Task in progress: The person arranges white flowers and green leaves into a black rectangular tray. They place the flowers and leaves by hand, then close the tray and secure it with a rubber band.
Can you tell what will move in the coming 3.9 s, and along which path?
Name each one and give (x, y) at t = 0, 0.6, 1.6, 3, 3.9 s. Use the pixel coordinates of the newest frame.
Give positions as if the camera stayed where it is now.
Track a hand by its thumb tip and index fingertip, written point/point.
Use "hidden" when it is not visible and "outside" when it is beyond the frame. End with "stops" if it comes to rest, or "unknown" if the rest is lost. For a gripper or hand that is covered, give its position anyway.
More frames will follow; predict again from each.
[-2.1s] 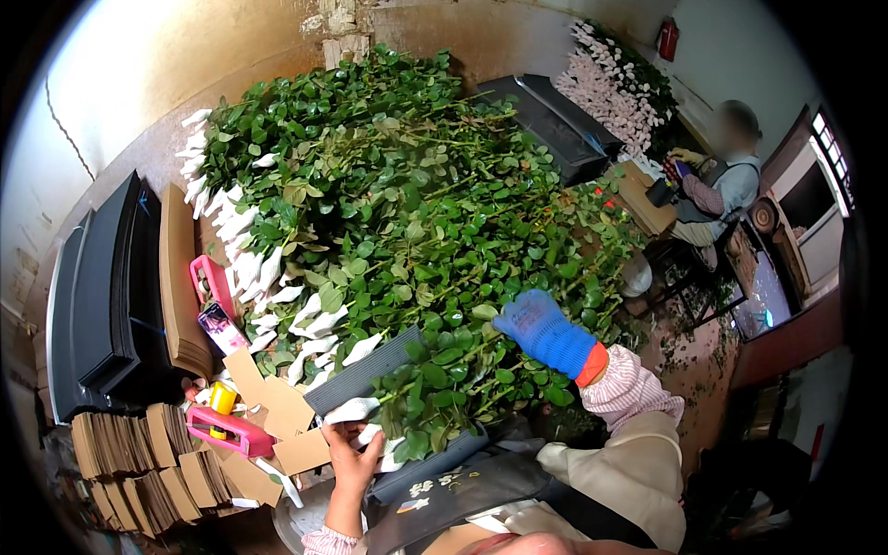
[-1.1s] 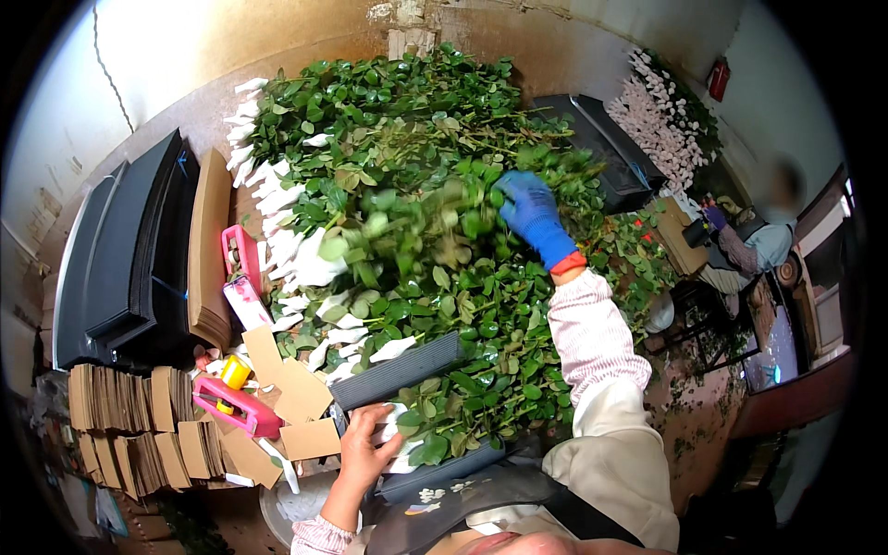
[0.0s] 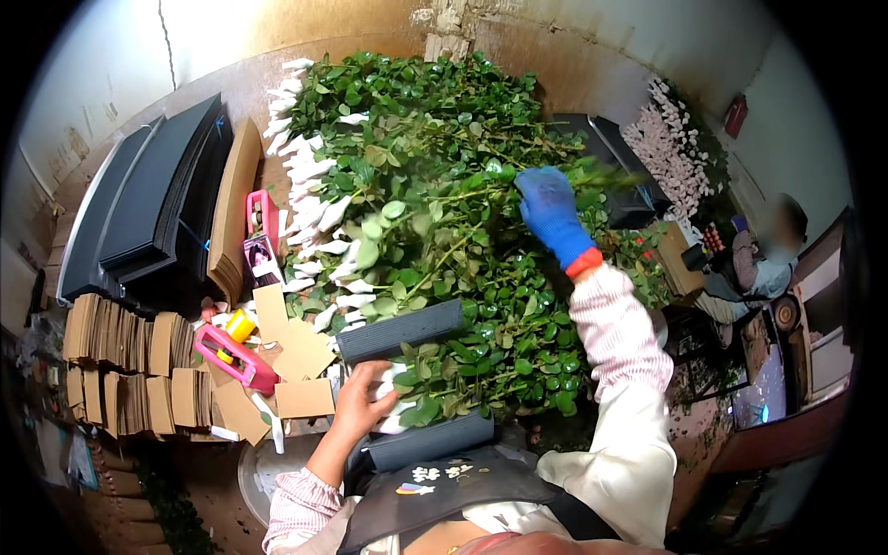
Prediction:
leafy long-stemmed rose: (451, 205) (466, 225) (473, 332) (473, 337) (458, 349)
white mesh bud sleeve: (337, 257) (344, 264) (393, 361) (352, 406) (316, 439)
left hand: (395, 394)/(389, 366) (400, 393)/(389, 365) (391, 367)/(379, 372) (368, 395)/(357, 400) (333, 423)/(326, 433)
right hand: (530, 202)/(526, 189) (574, 245)/(557, 218) (441, 360)/(439, 341) (435, 380)/(431, 351) (445, 392)/(436, 345)

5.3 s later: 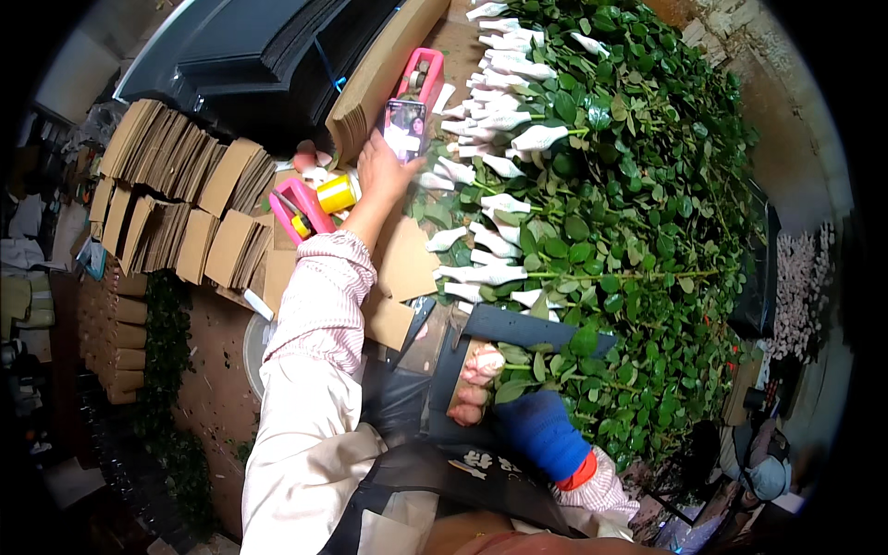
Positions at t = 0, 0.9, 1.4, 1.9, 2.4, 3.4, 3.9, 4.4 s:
left hand: (421, 163)/(376, 129) (423, 164)/(378, 128) (410, 158)/(376, 129) (398, 159)/(372, 130) (396, 158)/(374, 127) (405, 152)/(383, 134) (398, 147)/(378, 134) (419, 155)/(384, 134)

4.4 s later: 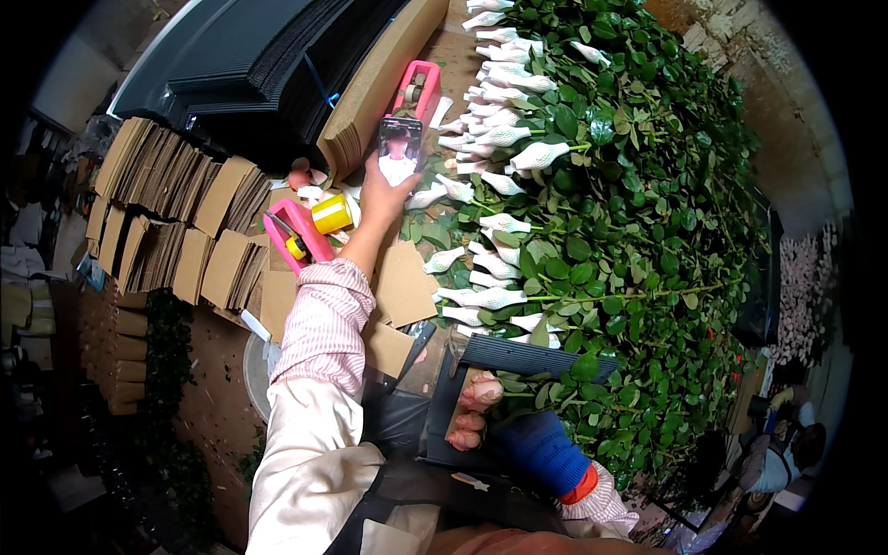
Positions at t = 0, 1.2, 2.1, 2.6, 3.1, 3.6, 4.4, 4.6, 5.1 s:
left hand: (414, 173)/(378, 151) (384, 157)/(373, 151) (420, 158)/(377, 137) (426, 178)/(371, 146) (398, 214)/(380, 188) (464, 433)/(456, 358) (469, 418)/(468, 374) (476, 416)/(474, 379) (483, 403)/(468, 373)
right hand: (495, 435)/(500, 433) (491, 435)/(498, 430) (492, 435)/(498, 430) (492, 437)/(500, 435) (487, 438)/(493, 433) (489, 428)/(494, 419) (497, 418)/(507, 403) (493, 411)/(502, 394) (508, 388)/(521, 374)

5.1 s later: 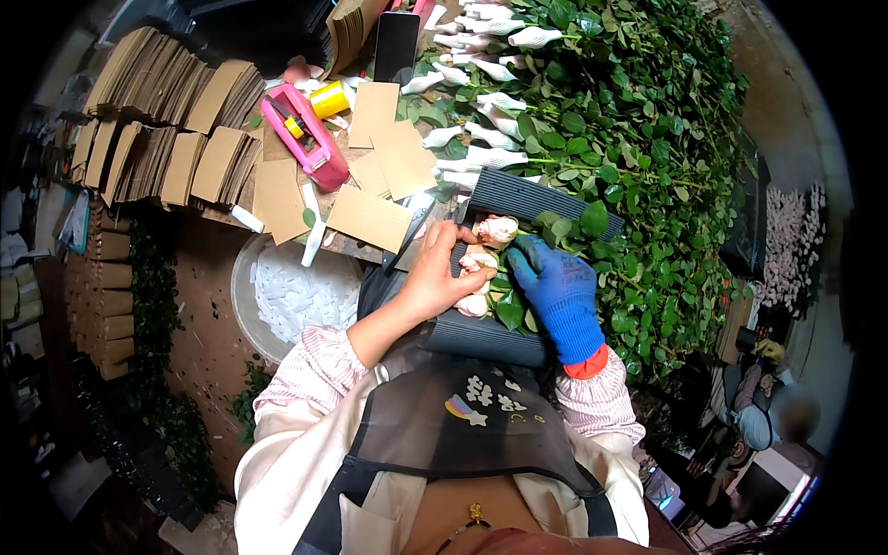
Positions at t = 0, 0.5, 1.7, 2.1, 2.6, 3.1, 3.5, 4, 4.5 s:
brown cardboard card: (369, 219) (369, 219) (369, 219) (369, 219) (376, 220) (479, 276) (502, 275) (499, 276) hidden
left hand: (488, 276)/(471, 245) (491, 275)/(474, 224) (479, 252)/(470, 236) (483, 258)/(469, 240) (364, 238)/(384, 196) (441, 259)/(444, 248) (481, 293)/(495, 240) (476, 307)/(505, 232) (506, 242)/(502, 230)
right hand: (513, 257)/(524, 245) (509, 257)/(517, 247) (524, 280)/(529, 245) (513, 273)/(509, 230) (528, 296)/(533, 259) (517, 308)/(512, 279) (513, 259)/(512, 268) (523, 361)/(530, 351) (515, 262)/(524, 235)

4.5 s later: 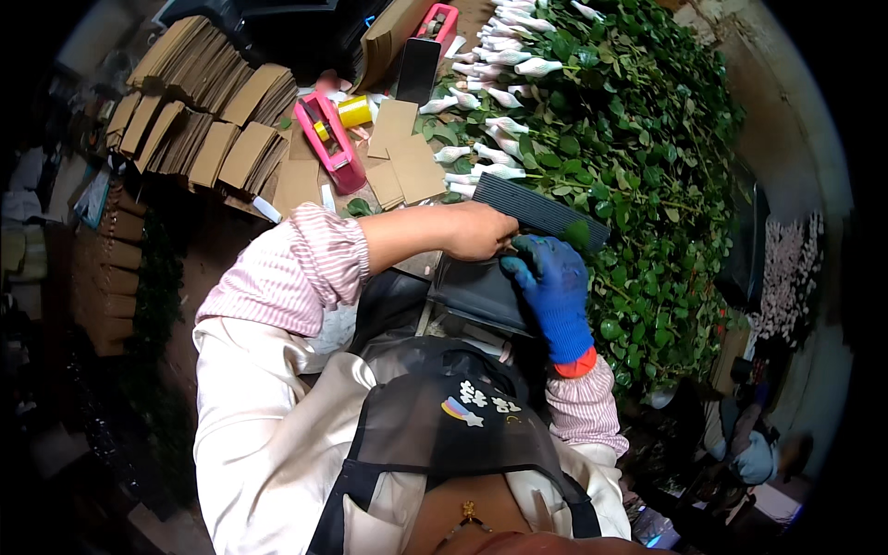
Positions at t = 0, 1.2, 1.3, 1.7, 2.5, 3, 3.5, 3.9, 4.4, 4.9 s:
black corrugated wrapper: (511, 261) (495, 270) (494, 269) (494, 268) (494, 269) (498, 266) (493, 268) (496, 267) (512, 275) (507, 273)
black and silver stapler: (415, 224) (415, 224) (415, 224) (425, 247) (437, 251) (441, 247) (443, 228) (407, 225) (561, 313) (591, 316)
left hand: (500, 248)/(497, 238) (413, 256)/(404, 221) (406, 258)/(401, 216) (403, 285)/(417, 248) (379, 282)/(387, 263) (409, 276)/(407, 270) (427, 201)/(430, 194) (388, 243)/(389, 207) (495, 321)/(535, 257) (501, 317)/(530, 263)
right hand: (508, 265)/(516, 240) (522, 309)/(507, 276) (521, 309)/(506, 275) (522, 315)/(506, 276) (525, 310)/(509, 273) (532, 307)/(516, 275) (528, 311)/(513, 278) (490, 329)/(501, 281) (532, 345)/(575, 298) (566, 348)/(589, 316)

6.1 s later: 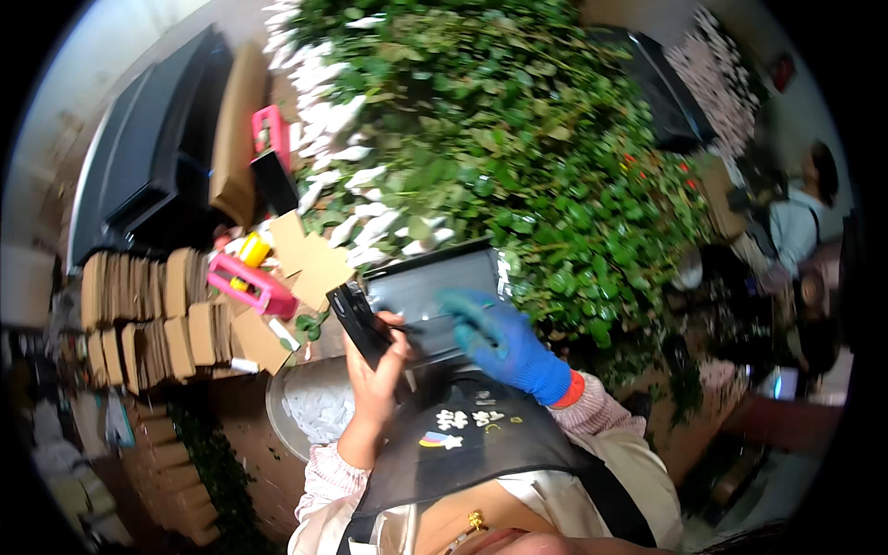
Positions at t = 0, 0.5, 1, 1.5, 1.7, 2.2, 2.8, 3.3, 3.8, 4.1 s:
black and silver stapler: (361, 325) (336, 326) stops
left hand: (407, 342)/(383, 309) (303, 298)/(284, 297) (287, 308)/(298, 320) (410, 311)/(399, 332) (411, 327)/(387, 347) (261, 293)/(265, 299) (330, 347)/(350, 348) (354, 365)/(362, 355) (322, 339)/(335, 330) (279, 301)/(294, 298)
right hand: (469, 337)/(453, 297) (479, 312)/(472, 278) (473, 316)/(466, 281) (478, 331)/(466, 296) (464, 339)/(448, 307) (411, 339)/(394, 308) (348, 350)/(345, 342) (346, 337)/(347, 330) (351, 361)/(348, 350) (346, 362)/(351, 357)

